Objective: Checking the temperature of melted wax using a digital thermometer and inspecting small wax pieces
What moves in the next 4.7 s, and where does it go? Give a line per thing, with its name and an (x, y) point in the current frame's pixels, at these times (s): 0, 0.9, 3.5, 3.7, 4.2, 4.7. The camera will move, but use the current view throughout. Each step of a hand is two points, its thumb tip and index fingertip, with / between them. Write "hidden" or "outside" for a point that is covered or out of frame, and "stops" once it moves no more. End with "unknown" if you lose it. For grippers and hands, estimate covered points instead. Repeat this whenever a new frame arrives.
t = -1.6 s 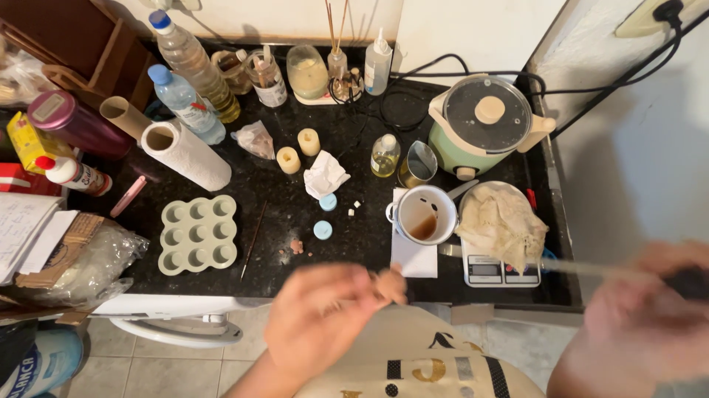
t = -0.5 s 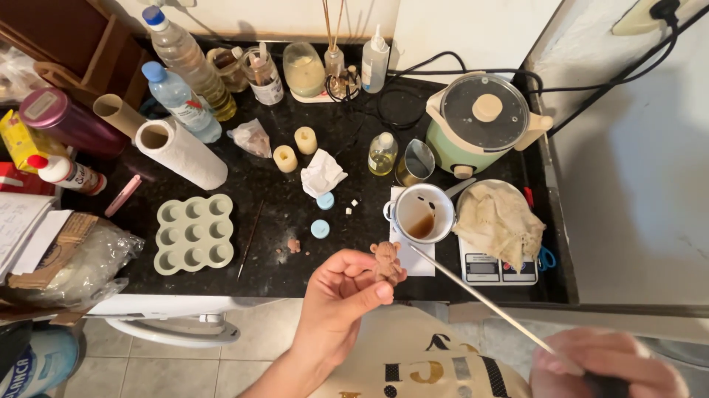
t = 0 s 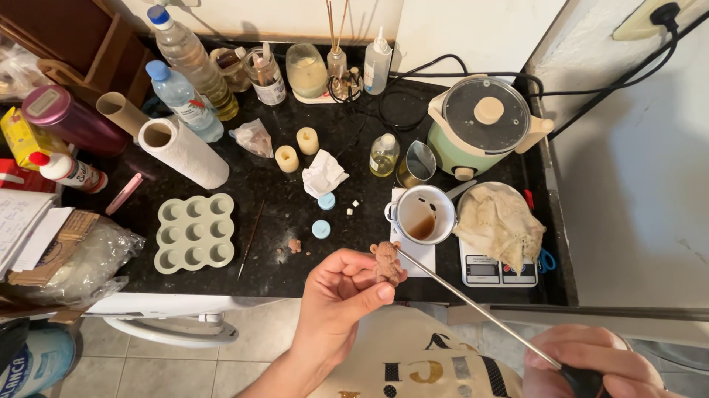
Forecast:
small brown wax teddy bear: (387, 263) (375, 254) (311, 277) (324, 273) (358, 265) (366, 268)
digital probe thermometer with black handle: (548, 360) (623, 340) hidden (553, 263) (533, 228) (493, 212)
left hand: (391, 292)/(377, 272) (381, 280)/(361, 258) (314, 285)/(310, 275) (329, 278)/(323, 265) (352, 269)/(362, 260) (374, 288)/(362, 262)
right hand: (553, 369)/(611, 370) (666, 348)/(683, 352) unknown

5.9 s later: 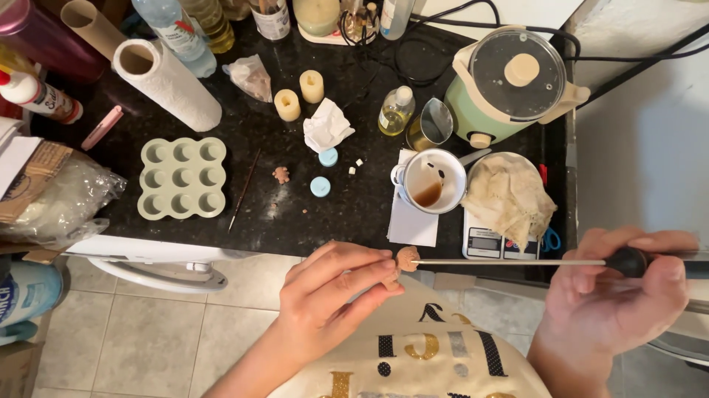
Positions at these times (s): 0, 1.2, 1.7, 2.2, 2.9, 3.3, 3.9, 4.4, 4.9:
small brown wax teddy bear: (403, 264) (229, 228) (184, 238) (188, 237) (203, 246) (204, 245) (202, 245) (190, 240) (198, 252)
digital probe thermometer with black handle: (587, 262) (358, 212) (259, 176) stops
left hand: (399, 284)/(392, 266) (238, 245)/(216, 230) (194, 254)/(171, 238) (196, 251)/(176, 234) (205, 268)/(190, 244) (207, 267)/(194, 242) (202, 268)/(195, 247) (187, 271)/(174, 232) (196, 284)/(184, 241)
right hand: (670, 260)/(640, 252) (395, 239)/(376, 215) (281, 210)/(285, 205) (280, 208)/(281, 204) (227, 237)/(217, 226) (233, 238)/(213, 223) (227, 240)/(212, 228) (232, 248)/(212, 206) (199, 265)/(194, 229)

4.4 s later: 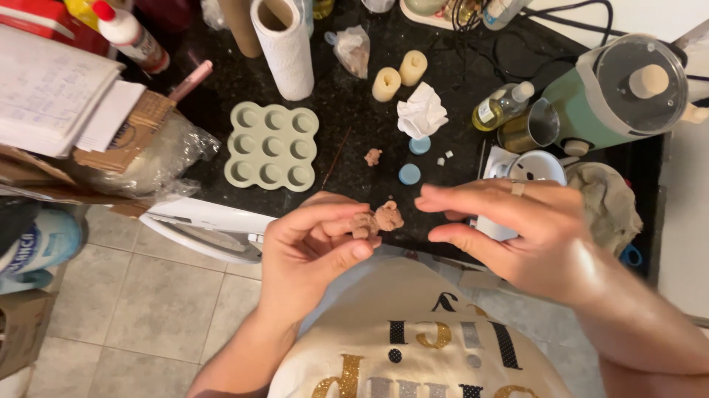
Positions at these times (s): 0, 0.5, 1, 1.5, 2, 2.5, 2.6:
small brown wax teddy bear: (378, 221) (393, 236) (396, 241) (388, 228) (402, 206) (473, 197) (486, 196)
digital probe thermometer with black handle: (481, 164) (481, 164) (481, 164) (481, 164) (473, 212) (642, 279) (664, 264)
left hand: (371, 253)/(363, 211) (387, 269)/(381, 223) (391, 273)/(384, 228) (381, 261)/(373, 217) (389, 223)/(392, 195) (462, 217)/(464, 188) (477, 220)/(478, 189)
right hand: (426, 235)/(429, 190) (404, 251)/(413, 212) (409, 248)/(414, 226) (498, 227)/(526, 168) (461, 232)/(476, 232) (634, 290)/(649, 284) (676, 275)/(684, 267)

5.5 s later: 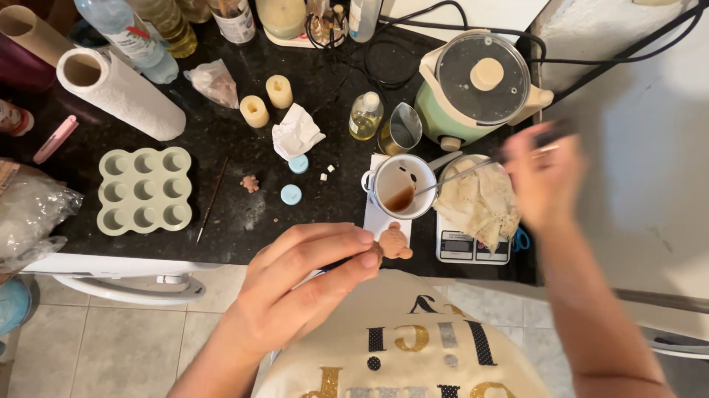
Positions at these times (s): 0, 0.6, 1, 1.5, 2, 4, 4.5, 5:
small brown wax teddy bear: (390, 244) (385, 250) (398, 270) (390, 277) (390, 282) (381, 280) (383, 274) (376, 257)
digital probe thermometer with black handle: (504, 157) (528, 167) (554, 163) (629, 151) (632, 152) hidden hidden (632, 181)
left hand: (369, 265)/(373, 251) (364, 280)/(368, 268) (373, 292)/(380, 288) (355, 310)/(371, 293) (355, 313)/(372, 298) (381, 311)/(365, 280) (385, 304)/(368, 274) (369, 287)/(358, 249)
right hand: (521, 134)/(530, 134) (548, 167)/(553, 154) unknown

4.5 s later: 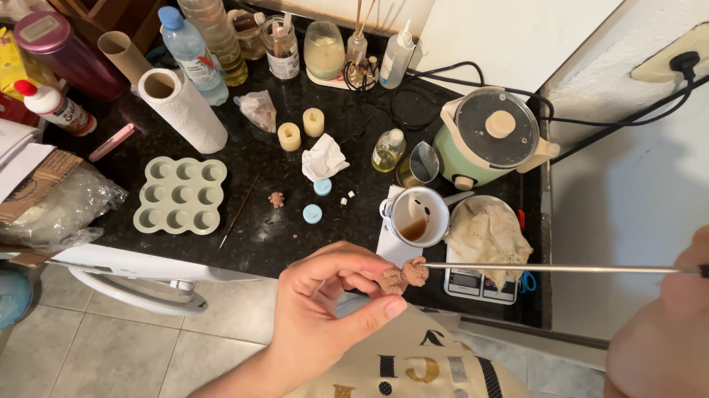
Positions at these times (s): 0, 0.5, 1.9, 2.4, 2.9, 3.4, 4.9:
small brown wax teddy bear: (403, 276) (396, 264) (414, 289) (412, 290) (412, 304) (411, 310) (407, 289)
digital probe thermometer with black handle: hidden (633, 235) (636, 306) (631, 295) (628, 302) (627, 307) (625, 291)
left hand: (402, 304)/(390, 275) (387, 291)/(381, 255) (395, 305)/(400, 277) (393, 302)/(400, 275) (390, 301)/(413, 284) (385, 306)/(412, 291) (388, 283)/(411, 275)

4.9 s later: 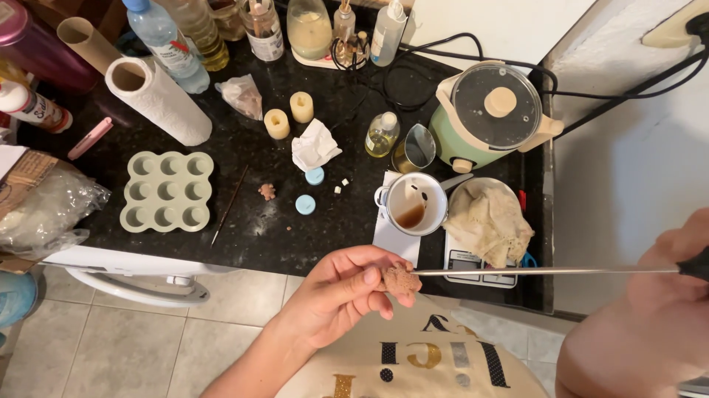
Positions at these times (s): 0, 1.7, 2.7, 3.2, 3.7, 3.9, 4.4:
small brown wax teddy bear: (398, 281) (388, 291) (392, 307) (404, 293) (379, 264) stops
digital probe thermometer with black handle: (626, 271) (623, 235) (587, 216) (580, 213) (565, 204) stops
left hand: (378, 275)/(403, 266) (367, 292)/(394, 267) (375, 308)/(384, 283) (382, 311)/(383, 274) (388, 297)/(366, 267) stops
right hand: (707, 253)/outside (706, 232)/(701, 220) (674, 217)/(650, 203) (659, 204)/(643, 201) (626, 195)/(611, 193) (618, 190)/(607, 192) (615, 192)/(602, 193)

